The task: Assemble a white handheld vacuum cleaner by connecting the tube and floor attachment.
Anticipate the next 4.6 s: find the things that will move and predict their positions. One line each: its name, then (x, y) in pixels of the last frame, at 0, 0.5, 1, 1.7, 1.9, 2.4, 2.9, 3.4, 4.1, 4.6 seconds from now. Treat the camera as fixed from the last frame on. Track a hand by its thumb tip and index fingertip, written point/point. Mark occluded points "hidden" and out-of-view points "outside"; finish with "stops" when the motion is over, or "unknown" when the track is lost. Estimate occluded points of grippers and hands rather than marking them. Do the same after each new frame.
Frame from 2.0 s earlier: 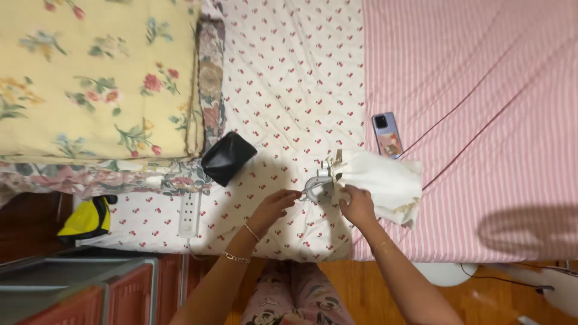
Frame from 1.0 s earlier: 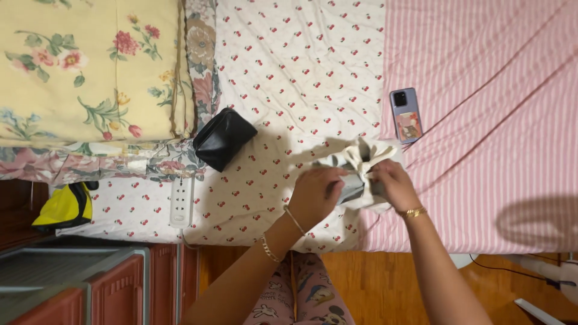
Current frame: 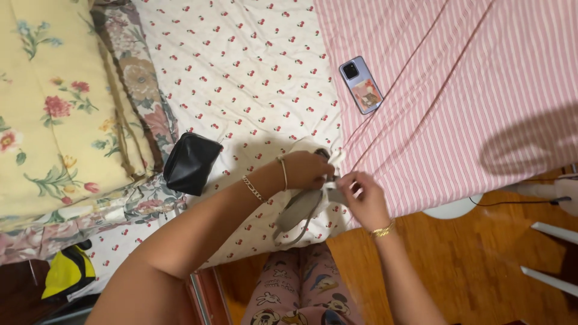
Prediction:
cream cloth tote bag: (321, 167) (322, 176) (327, 189) (339, 187) (337, 196) (342, 197) (340, 196) (323, 194) (317, 186) (322, 182)
white handheld vacuum body: (300, 208) (300, 208) (300, 208) (300, 208) (300, 208) (300, 208) (300, 208) (300, 208) (331, 219) (324, 214)
left hand: (321, 184)/(327, 178) (335, 170)/(335, 165) (327, 177)/(333, 166) (340, 169)/(346, 160) (332, 158)/(336, 149) (331, 202)/(338, 179) (323, 163)/(333, 150) (257, 143)/(269, 131) (271, 214)/(267, 190) (305, 176)/(307, 178)
right hand: (342, 183)/(342, 182) (331, 183)/(337, 179) (329, 182)/(335, 182) (344, 197)/(344, 192) (365, 198)/(362, 197) (336, 201)/(340, 189) (414, 202)/(394, 202) (375, 227)/(383, 224) (339, 230)/(336, 207) (311, 231)/(317, 188)

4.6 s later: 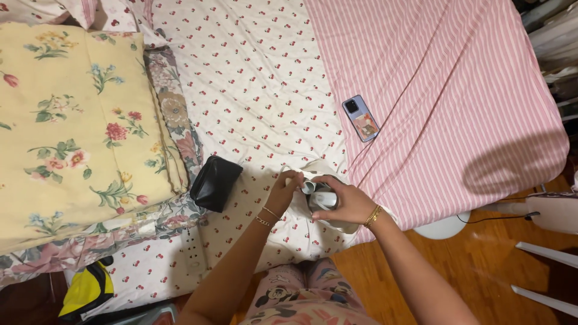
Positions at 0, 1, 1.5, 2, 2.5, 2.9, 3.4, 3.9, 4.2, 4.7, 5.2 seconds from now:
cream cloth tote bag: (316, 181) (316, 217) (304, 205) (300, 192) (301, 184) (306, 183) (294, 187) (300, 190) (303, 194) (310, 193) (310, 183)
white handheld vacuum body: (324, 199) (303, 214) (303, 214) (303, 214) (311, 203) (306, 206) (327, 183) (417, 99) (390, 137) (375, 130) (382, 138)
white extension tube: hidden (319, 169) (375, 128) (344, 149) (344, 132) stops
white extension tube: hidden (307, 175) (356, 129) (332, 151) (327, 135) stops
gray bundled power cord: hidden hidden hidden hidden hidden hidden hidden (381, 115) (363, 159) (352, 151) (365, 153)
left hand: (300, 176)/(303, 180) (313, 190)/(285, 156) (299, 176)/(277, 151) (288, 187)/(295, 178) (297, 184)/(310, 172) (296, 191)/(302, 172) (279, 193)/(289, 174) (276, 192)/(286, 173) (277, 189)/(290, 171) (283, 183)/(298, 161) (287, 189)/(298, 170)
right hand: (314, 218)/(314, 181) (317, 180)/(314, 161) (403, 162)/(398, 160) (359, 176)/(355, 176) (318, 225)/(304, 190) (313, 222)/(303, 189) (348, 166)/(339, 159) (442, 123)/(427, 108) (404, 162)/(399, 148) (385, 151)/(375, 151) (278, 199)/(287, 199)

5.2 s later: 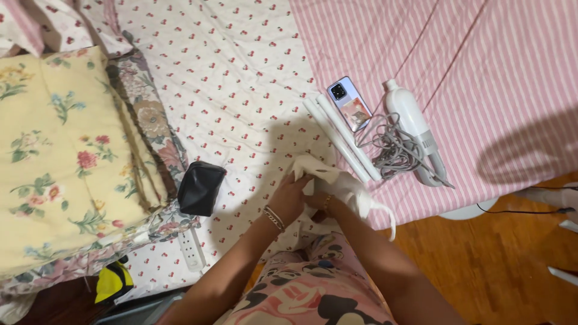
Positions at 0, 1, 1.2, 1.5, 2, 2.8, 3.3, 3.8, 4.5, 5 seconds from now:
cream cloth tote bag: (330, 183) (297, 190) (261, 163) (214, 96) (221, 106) stops
white handheld vacuum body: (412, 126) (412, 126) (412, 126) (412, 126) (412, 126) (402, 123) (444, 121) (354, 170) (266, 163) (270, 152)
white extension tube: (349, 137) (349, 137) (349, 137) (349, 137) (349, 137) (349, 137) (349, 137) (340, 139) (333, 141) (341, 159)
white vacuum floor attachment: hidden (356, 117) (338, 152) (317, 166) (312, 180) (315, 187) stops
left hand: (300, 194)/(312, 174) (257, 194)/(262, 170) (220, 164)/(227, 136) (253, 144)/(251, 125) (292, 219)/(297, 209) (330, 188)/(333, 182) (346, 177)/(353, 171) (353, 202)/(345, 137) (288, 193)/(280, 158) (293, 194)/(283, 152)
right hand: (297, 197)/(308, 196) (358, 143)/(367, 131) (341, 170)/(350, 158) (324, 185)/(330, 174) (321, 196)/(333, 177) (389, 148)/(417, 129) (414, 141)/(449, 125) (345, 203)/(347, 150) (351, 175)/(355, 168) (345, 198)/(354, 197)

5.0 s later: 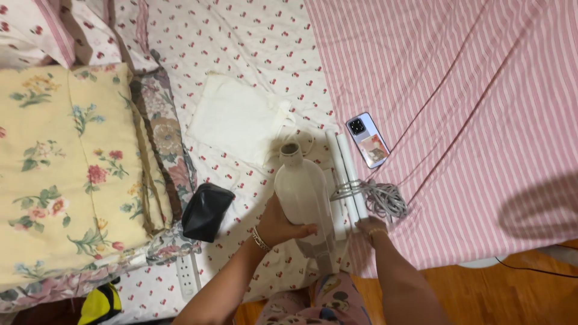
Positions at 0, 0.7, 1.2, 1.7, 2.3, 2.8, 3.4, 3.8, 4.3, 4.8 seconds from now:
white handheld vacuum body: (303, 199) (310, 245) (314, 269) (318, 291) (310, 272) (296, 269) outside outside (273, 290) outside
white extension tube: (353, 179) (434, 249) outside (548, 246) (363, 178) (291, 190) (295, 177) (343, 162) (316, 127) (298, 186)
white extension tube: (341, 179) (341, 179) (341, 179) (341, 179) (341, 179) (335, 162) (328, 144) (323, 131) (338, 208) (384, 201)
left hand: (314, 229)/(303, 180) (324, 259)/(302, 192) (319, 278)/(310, 208) (327, 296)/(318, 218) (312, 284)/(313, 221) (313, 267)/(297, 207) (309, 207)/(291, 174) (347, 216)/(315, 159) (325, 161)/(301, 123) (316, 196)/(290, 157)
right hand: (357, 222)/(366, 220) (468, 222)/(476, 212) unknown

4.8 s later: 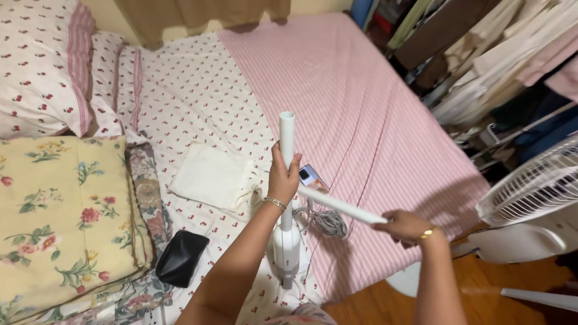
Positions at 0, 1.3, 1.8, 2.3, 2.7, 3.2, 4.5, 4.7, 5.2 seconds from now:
white handheld vacuum body: (287, 248) (291, 284) (295, 281) (311, 312) outside (301, 310) (257, 245) (261, 259) hidden
white extension tube: (286, 167) (307, 228) (309, 231) (320, 235) (303, 274) (297, 277) (254, 225) (256, 233) (258, 272)
white extension tube: (341, 207) (344, 95) (343, 93) (331, 113) (301, 147) (278, 175) (242, 180) (245, 182) (253, 215)
white vacuum floor attachment: (292, 206) (292, 206) (292, 206) (292, 206) (292, 206) (292, 206) (284, 196) (276, 177) (266, 144)
left hand: (299, 154)/(283, 140) (337, 189)/(324, 179) (339, 187)/(323, 180) (345, 183)/(337, 180) (318, 235)/(313, 234) (284, 235)/(286, 229) (253, 175)/(250, 178) (256, 179)/(252, 182) (262, 174)/(243, 156)
right hand: (373, 227)/(380, 224) (331, 134)/(322, 114) (325, 128)/(327, 120) (319, 107)/(322, 118) (292, 191)/(295, 199) (278, 227)/(279, 231) (256, 205)/(252, 208) (267, 199)/(264, 198) (283, 167)/(270, 170)

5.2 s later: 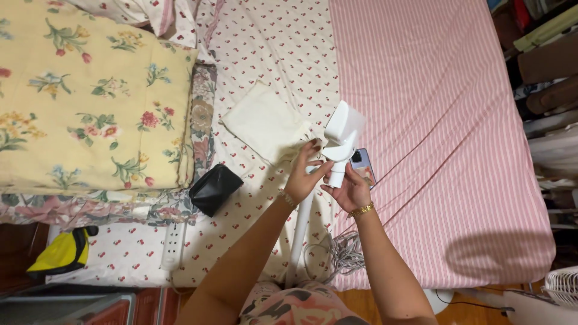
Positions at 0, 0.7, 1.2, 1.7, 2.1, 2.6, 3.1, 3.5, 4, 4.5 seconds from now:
white extension tube: (294, 269) (301, 281) (303, 281) (301, 279) (302, 282) (302, 281) (303, 282) (302, 279) (297, 267) (299, 265)
white extension tube: (305, 208) (316, 222) (318, 223) (315, 225) (312, 231) (311, 237) (312, 237) (310, 228) (298, 205) (295, 204)
white vacuum floor attachment: (343, 134) (347, 151) (372, 155) (355, 170) (348, 177) (350, 170) (350, 177) (345, 166) (315, 144) (312, 137)
gray bundled power cord: (348, 252) (348, 252) (348, 252) (348, 252) (348, 252) (348, 252) (348, 252) (348, 252) (343, 247) (340, 241)
left hand: (328, 166)/(312, 138) (320, 148)/(332, 154) (313, 184)/(328, 189) (311, 184)/(324, 202) (336, 207)/(328, 208) (332, 204)/(325, 204) (330, 211)/(324, 212) (328, 210)/(321, 200) (313, 194)/(303, 198) (311, 189)/(306, 194)
right hand: (350, 164)/(333, 161) (337, 174)/(325, 174) (333, 185)/(333, 175) (326, 191)/(325, 180) (316, 191)/(314, 179) (311, 187)/(314, 187) (311, 196)/(313, 194) (304, 185)/(305, 179) (333, 251)/(333, 254) (329, 232)/(332, 238)

